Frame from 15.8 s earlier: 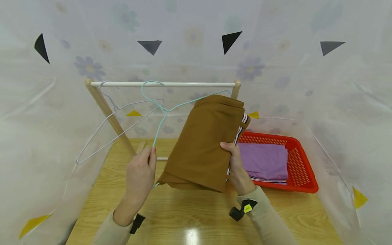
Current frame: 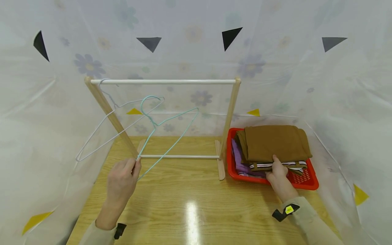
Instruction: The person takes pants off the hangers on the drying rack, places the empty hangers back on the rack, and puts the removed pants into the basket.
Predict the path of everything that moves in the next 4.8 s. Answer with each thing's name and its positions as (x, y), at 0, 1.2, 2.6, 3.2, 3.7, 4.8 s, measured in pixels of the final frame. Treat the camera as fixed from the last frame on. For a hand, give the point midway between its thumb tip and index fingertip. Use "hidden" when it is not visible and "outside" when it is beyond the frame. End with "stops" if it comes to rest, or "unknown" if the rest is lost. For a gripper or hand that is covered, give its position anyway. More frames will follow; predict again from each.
brown folded pants: (274, 146) (274, 150) (272, 157) stops
right hand: (280, 158) (290, 164) (265, 132) (255, 143) (252, 149) (247, 156)

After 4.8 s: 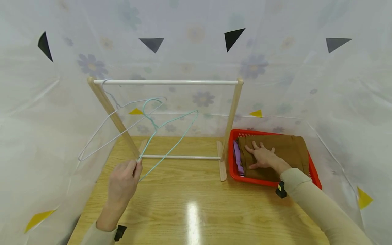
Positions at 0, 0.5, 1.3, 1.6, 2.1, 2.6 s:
right hand: (248, 157) (248, 157) (273, 146) (282, 145) (285, 149) (285, 153)

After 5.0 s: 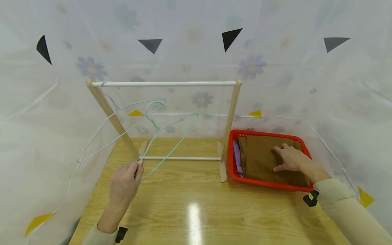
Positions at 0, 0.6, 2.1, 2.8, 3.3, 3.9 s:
right hand: (274, 160) (270, 166) (269, 163) (257, 145) (248, 139) (236, 126)

